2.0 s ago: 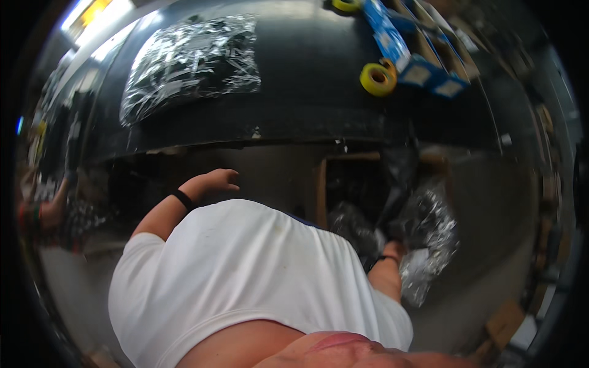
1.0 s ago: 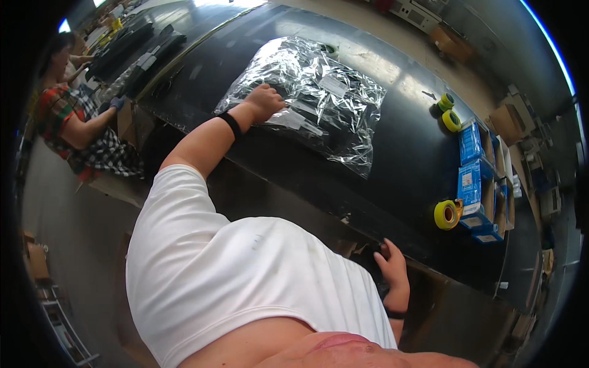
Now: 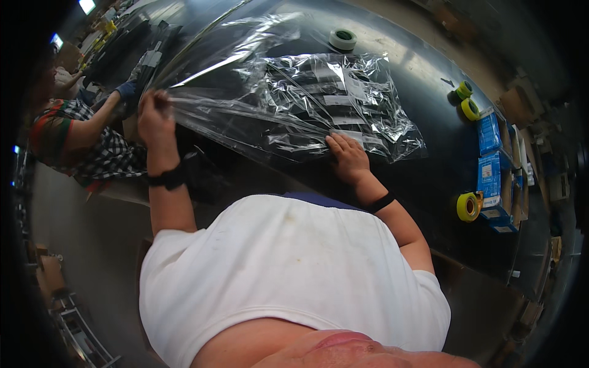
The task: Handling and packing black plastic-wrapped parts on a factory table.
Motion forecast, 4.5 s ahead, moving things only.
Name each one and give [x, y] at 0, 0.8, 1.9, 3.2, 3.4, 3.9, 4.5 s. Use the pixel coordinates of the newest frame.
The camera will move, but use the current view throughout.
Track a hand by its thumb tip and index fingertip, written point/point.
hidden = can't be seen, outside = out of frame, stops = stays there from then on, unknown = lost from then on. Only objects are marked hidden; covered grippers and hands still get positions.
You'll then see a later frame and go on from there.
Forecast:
large clear plastic bag: [308, 97] [295, 117] [285, 122] [322, 116] [326, 116] [318, 124] [333, 114]
left hand: [142, 109]/[145, 108] [218, 139]/[209, 121] [212, 171]/[187, 144] [256, 157]/[248, 148] [266, 162]/[267, 154] [265, 183]/[248, 169] [289, 154]/[288, 146]
right hand: [338, 158]/[333, 138] [346, 157]/[339, 147] [297, 162]/[289, 142] [328, 177]/[326, 164] [358, 169]/[365, 152] [418, 125]/[412, 131] [436, 77]/[435, 84]

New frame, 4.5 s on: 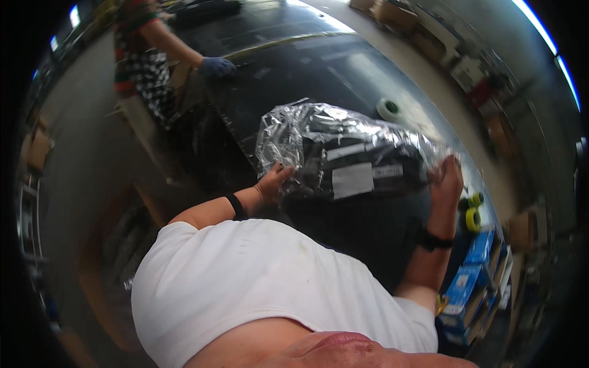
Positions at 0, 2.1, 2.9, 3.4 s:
large clear plastic bag: [348, 152] [451, 183] [474, 223] hidden
left hand: [293, 167]/[297, 164] [323, 226]/[329, 183] [372, 233]/[394, 202] [417, 218]/[436, 171]

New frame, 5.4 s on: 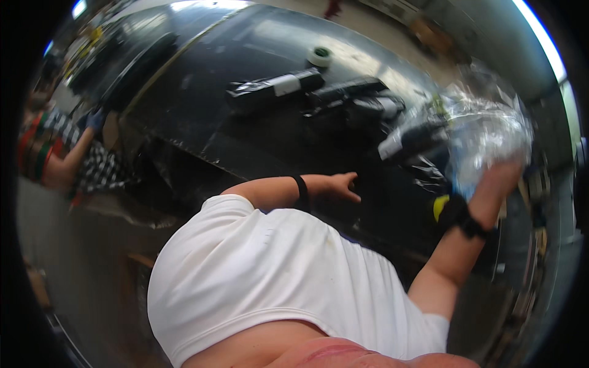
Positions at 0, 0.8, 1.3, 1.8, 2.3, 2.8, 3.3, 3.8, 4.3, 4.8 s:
large clear plastic bag: [483, 129] [484, 211] [414, 318] [418, 292] [426, 278] hidden hidden hidden hidden hidden
black plastic package with white label: [412, 140] [398, 162] [352, 155] [356, 174] [352, 168] [343, 172] [357, 171] [355, 170] [346, 169] [332, 161]
left hand: [356, 200]/[350, 174] [381, 178]/[385, 149] [331, 167]/[337, 143] [302, 179]/[315, 149] [303, 166]/[307, 163] [315, 180]/[317, 174] [323, 167]/[323, 166] [327, 171]/[327, 156] [302, 173]/[302, 170] [292, 170]/[291, 157]
right hand: [497, 146]/[500, 141] [514, 256]/[513, 246] [392, 312]/[397, 319] [426, 278]/[432, 285] [376, 201]/[386, 187] [326, 191]/[341, 161] [323, 176]/[345, 149] [321, 180]/[335, 152] [318, 182]/[326, 155] [296, 182]/[307, 162]

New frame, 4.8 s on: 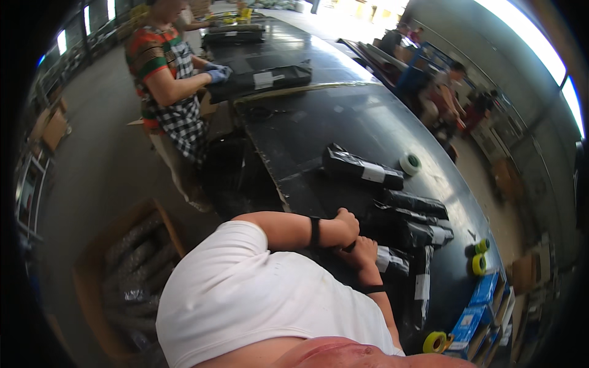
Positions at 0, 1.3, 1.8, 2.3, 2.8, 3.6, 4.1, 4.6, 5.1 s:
black plastic package with white label: [375, 256] [337, 224] [338, 224] [304, 196] [406, 215] [351, 213] [368, 274] [379, 288] [359, 245]
black plastic package with white label: [407, 214] [407, 214] [407, 214] hidden hidden hidden [410, 211] [369, 203] [366, 204]
left hand: [341, 243]/[346, 233] [261, 208]/[265, 203] [290, 222]/[295, 223] [293, 217]/[302, 222] [224, 220]/[221, 215] [260, 205]/[261, 193] [376, 217]/[385, 198] [320, 210]/[334, 198] [316, 189]/[315, 190]
right hand: [336, 255]/[354, 245] [400, 249]/[410, 252] [410, 238]/[406, 238] [453, 144]/[459, 134] [477, 197]/[485, 194] [385, 264]/[382, 250] [384, 332]/[391, 325] [423, 330]/[425, 324] [384, 268]/[388, 266]

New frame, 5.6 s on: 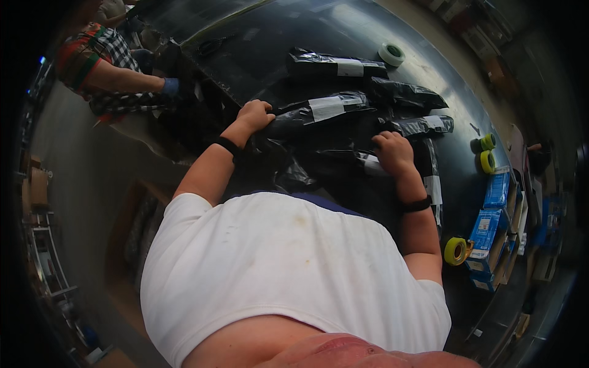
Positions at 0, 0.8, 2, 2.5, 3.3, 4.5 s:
black plastic package with white label: [331, 166] [292, 168] stops
black plastic package with white label: [318, 112] [335, 110] [322, 103] [324, 110] [307, 119] [288, 122]
left hand: [275, 115]/[273, 109] [302, 136]/[291, 138] [282, 140]/[276, 145] [293, 138]/[281, 138] [254, 163]/[247, 166] [201, 155]/[200, 142]
right hand: [372, 147]/[368, 139] [315, 126]/[309, 116] [282, 119]/[289, 119] [286, 105]/[295, 111] [291, 106]/[298, 114] [317, 90]/[320, 95]

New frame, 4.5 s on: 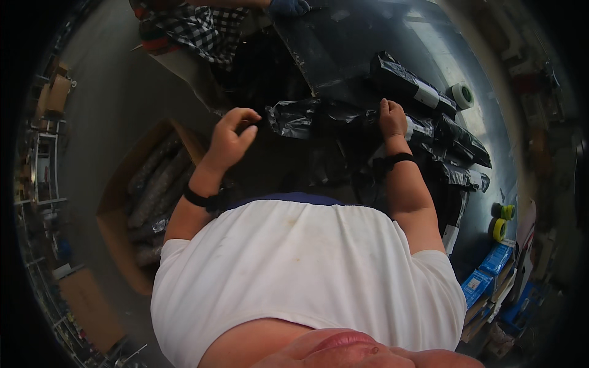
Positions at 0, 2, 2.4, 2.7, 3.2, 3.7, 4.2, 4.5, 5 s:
black plastic package with white label: [345, 120] [469, 118] [423, 126] [441, 158] [439, 238] [433, 249] [429, 189] stops
black plastic package with white label: [414, 86] [414, 86] [414, 86] [414, 86] [413, 81] [415, 96] [408, 131] stops
bubble-wrapped grey roll: hidden [292, 137] [142, 222] [158, 247] hidden hidden hidden hidden hidden
left hand: [252, 130]/[255, 116] [250, 139]/[248, 137] [128, 242]/[119, 252] [226, 134]/[214, 120] [375, 88]/[388, 75] [376, 114]/[374, 99] [361, 145]/[360, 140] [368, 144]/[365, 143] [373, 147]/[368, 139]
right hand: [384, 100]/[384, 105] [476, 126]/[483, 121] [396, 144]/[398, 127] [410, 174]/[415, 169] [414, 242]/[421, 239] [413, 243]/[420, 240] [367, 153]/[379, 153] [368, 153]/[380, 153] [375, 149]/[373, 151]

